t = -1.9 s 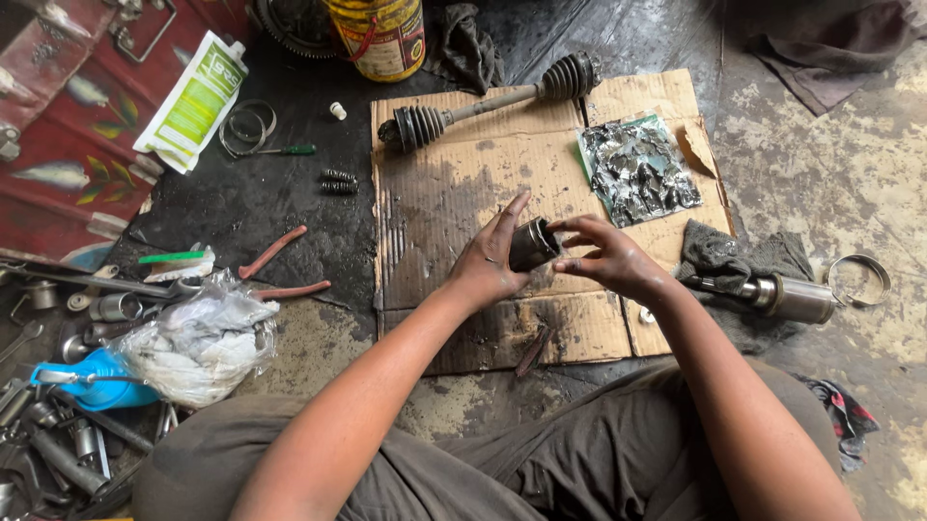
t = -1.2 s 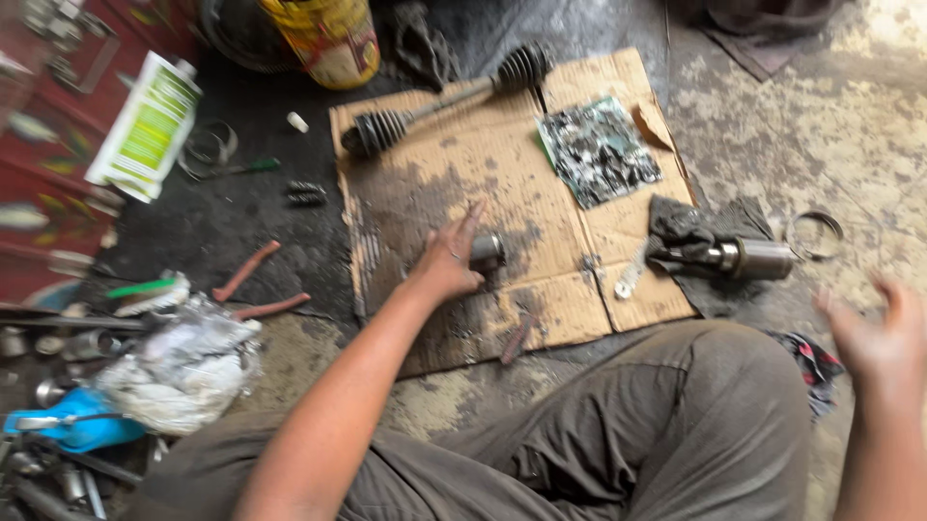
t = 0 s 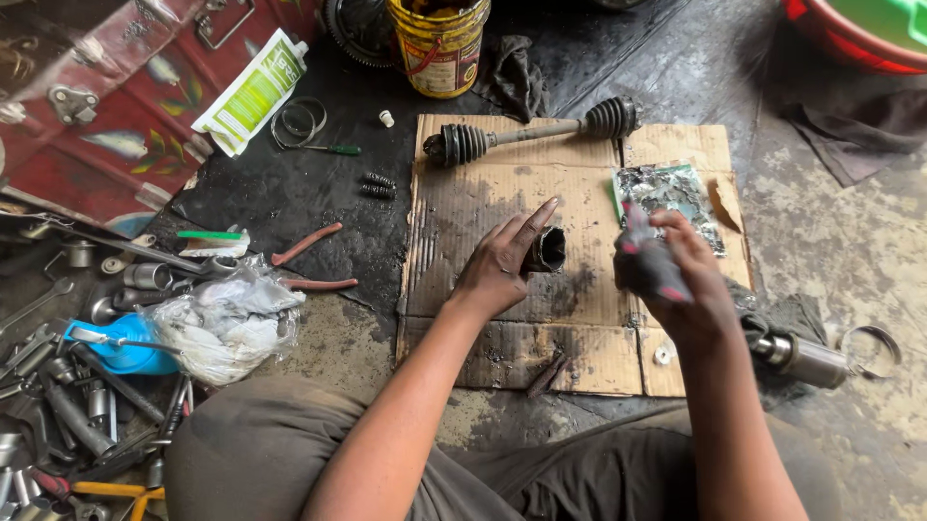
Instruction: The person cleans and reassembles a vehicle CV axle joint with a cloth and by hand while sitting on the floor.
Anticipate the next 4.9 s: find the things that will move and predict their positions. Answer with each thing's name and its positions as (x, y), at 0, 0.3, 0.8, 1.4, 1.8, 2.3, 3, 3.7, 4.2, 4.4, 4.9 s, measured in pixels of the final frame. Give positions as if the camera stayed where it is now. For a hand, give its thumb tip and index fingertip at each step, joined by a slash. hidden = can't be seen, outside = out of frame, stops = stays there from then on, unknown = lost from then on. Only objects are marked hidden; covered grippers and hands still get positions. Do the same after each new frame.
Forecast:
steel CV joint housing cup: (545, 249) (518, 245) (518, 264) (521, 258) (528, 265) (514, 277) (535, 277) (540, 267) (512, 230) (515, 240) (516, 247)
dark rag with red spots: (647, 263) (529, 332) (587, 268) (620, 265) (569, 269) (568, 287) (570, 309) (573, 310) (611, 280) (599, 279) (582, 266)
left hand: (523, 278)/(548, 201) (496, 276)/(524, 199) (494, 281)/(529, 218) (499, 273)/(512, 228) (522, 289)/(527, 248) (515, 270)/(533, 269) (534, 288)/(539, 256) (536, 285)/(543, 233) (522, 263)/(516, 202) (522, 269)/(518, 212) (523, 282)/(520, 220)
right hand: (682, 240)/(671, 234) (600, 270)/(603, 257) (689, 199)/(689, 181) (676, 215)/(676, 202) (578, 254)/(573, 234) (566, 309)/(562, 259) (562, 306)/(560, 236) (555, 298)/(558, 228) (636, 248)/(627, 213) (649, 252)/(613, 209) (592, 248)/(588, 223)

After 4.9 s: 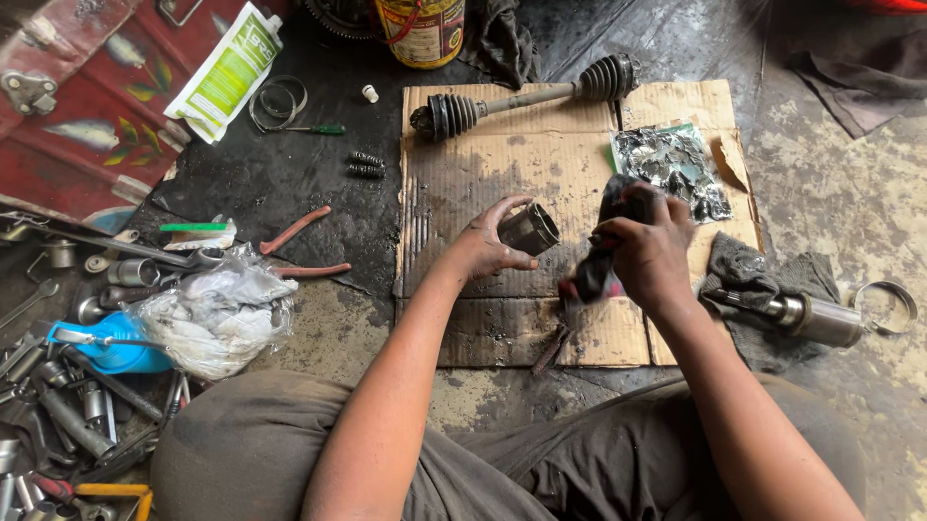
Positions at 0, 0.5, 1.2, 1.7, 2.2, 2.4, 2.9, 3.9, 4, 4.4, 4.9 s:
steel CV joint housing cup: (527, 230) (549, 249) (566, 231) (555, 237) (595, 273) (602, 283) (600, 282) (571, 249) (580, 248) (598, 284) (581, 262)
dark rag with red spots: (603, 253) (576, 271) (570, 296) (564, 279) (610, 318) (605, 307) (611, 314) (602, 260) (612, 247) (619, 268) (600, 244)
left hand: (535, 269)/(531, 199) (547, 283)/(563, 203) (547, 275)/(582, 150) (534, 273)/(568, 168) (560, 303)/(618, 198) (581, 260)/(657, 217) (600, 256)/(664, 240) (542, 282)/(583, 169) (553, 290)/(587, 174) (578, 323)/(610, 206) (550, 283)/(609, 199)
right hand: (614, 233)/(610, 204) (591, 240)/(587, 217) (582, 266)/(584, 229) (592, 262)/(587, 244) (580, 278)/(611, 212) (578, 264)/(578, 243) (577, 268)/(575, 284) (596, 251)/(590, 230) (598, 244)/(605, 215) (589, 279)/(586, 251) (586, 258)/(566, 217)

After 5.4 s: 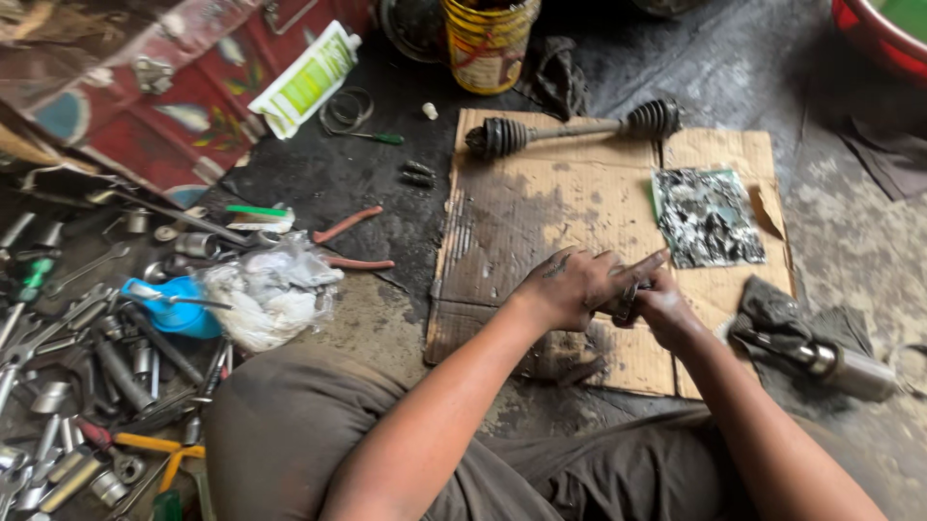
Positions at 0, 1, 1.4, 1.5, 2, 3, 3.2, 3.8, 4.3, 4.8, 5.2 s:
steel CV joint housing cup: (616, 295) (610, 267) (589, 258) (585, 255) (581, 266) (607, 256) (595, 250) (593, 251) (599, 243) (588, 251) (564, 268)
dark rag with red spots: (630, 305) (642, 269) (648, 260) (635, 265) (605, 271) (631, 256) (622, 253) (614, 261) (624, 249) (613, 257) (582, 294)
left hand: (584, 298)/(658, 260) (585, 279)/(601, 261) (574, 268)/(592, 239) (570, 269)/(586, 235) (557, 280)/(575, 252) (577, 237)/(592, 221) (575, 265)/(586, 227) (568, 248)/(580, 222) (576, 260)/(584, 208) (582, 262)/(577, 223) (557, 279)/(567, 253)
right hand: (627, 297)/(615, 286) (633, 260)/(635, 234) (645, 259)/(647, 241) (643, 260)/(636, 247) (604, 300)/(596, 269) (627, 254)/(618, 257) (633, 240)/(624, 249) (627, 257)/(622, 260) (632, 238)/(631, 242) (617, 267)/(613, 267) (600, 302)/(594, 306)

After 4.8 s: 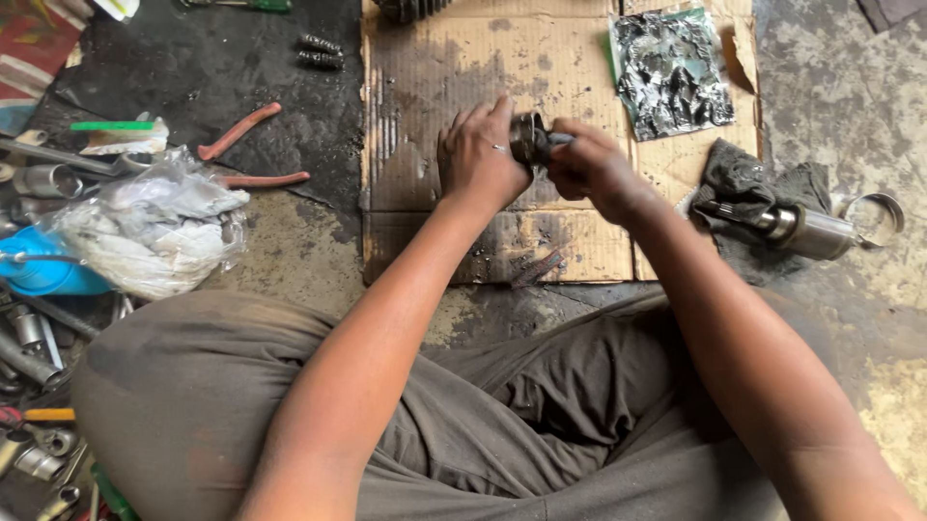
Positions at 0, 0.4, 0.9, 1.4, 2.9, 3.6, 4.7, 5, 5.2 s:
steel CV joint housing cup: (524, 139) (502, 163) (561, 120) (532, 146) (543, 149) (546, 158) (524, 145) (509, 123) (512, 126)
dark rag with red spots: (550, 142) (522, 191) (591, 156) (555, 139) (563, 148) (561, 158) (642, 140) (673, 153) (626, 174)
left hand: (518, 153)/(509, 106) (495, 177)/(504, 145) (535, 99)/(551, 75) (513, 162)/(531, 99) (507, 170)/(535, 127) (515, 174)/(541, 127) (509, 172)/(522, 114) (508, 145)/(511, 95) (502, 150)/(510, 95)
right hand: (556, 153)/(551, 154) (541, 196)/(536, 202) (597, 138)/(580, 145) (564, 123)/(558, 140) (571, 131)/(565, 142) (567, 143)/(556, 157) (727, 73)/(709, 96) (741, 87)/(706, 114) (664, 111)/(657, 131)

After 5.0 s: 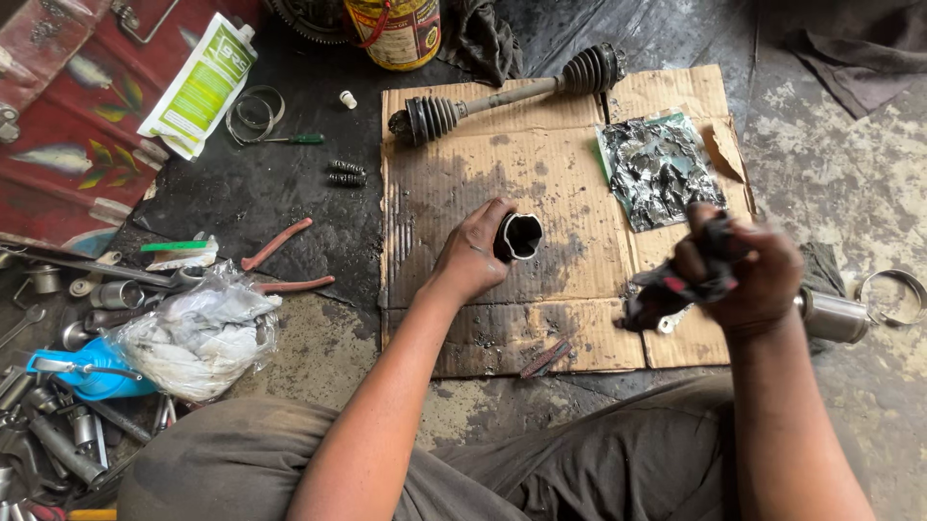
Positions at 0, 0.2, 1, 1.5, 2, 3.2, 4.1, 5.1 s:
steel CV joint housing cup: (517, 237) (520, 239) (522, 239) (525, 241) (529, 242) (524, 268) (499, 248) (516, 259)
dark rag with red spots: (684, 278) (637, 293) (606, 287) (595, 273) (588, 258) (559, 266) (600, 276) (496, 304)
left hand: (517, 258)/(517, 212) (511, 262)/(517, 210) (498, 263)/(519, 209) (501, 264)/(521, 212) (509, 271)/(529, 210) (512, 286)/(534, 252) (489, 279)/(512, 226) (499, 280)/(532, 249)
right hand: (747, 219)/(714, 242) (670, 235)/(666, 252) (632, 267)/(662, 256) (613, 266)/(629, 267) (605, 247)/(595, 229) (535, 325)/(533, 328) (627, 261)/(638, 262) (532, 324)/(539, 335)

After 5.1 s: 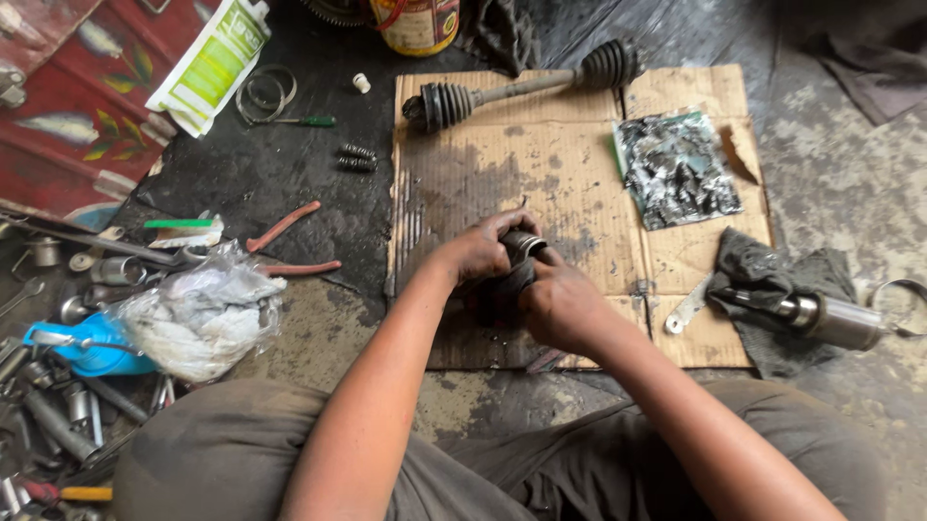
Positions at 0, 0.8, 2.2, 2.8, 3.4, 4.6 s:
steel CV joint housing cup: (521, 247) (525, 249) (514, 236) (516, 239) (543, 276) (550, 259)
dark rag with red spots: (500, 292) (505, 288) (511, 271) (527, 270) (530, 308) (539, 300)
left hand: (504, 268)/(537, 238) (523, 214)/(536, 237) (498, 178)/(521, 220) (488, 181)/(519, 222) (537, 210)/(541, 234) (546, 215)/(534, 231)
right hand: (536, 312)/(543, 324) (525, 325)/(529, 327) (502, 306)/(504, 310) (506, 300)/(519, 314) (537, 307)/(557, 312) (580, 253)/(557, 275)

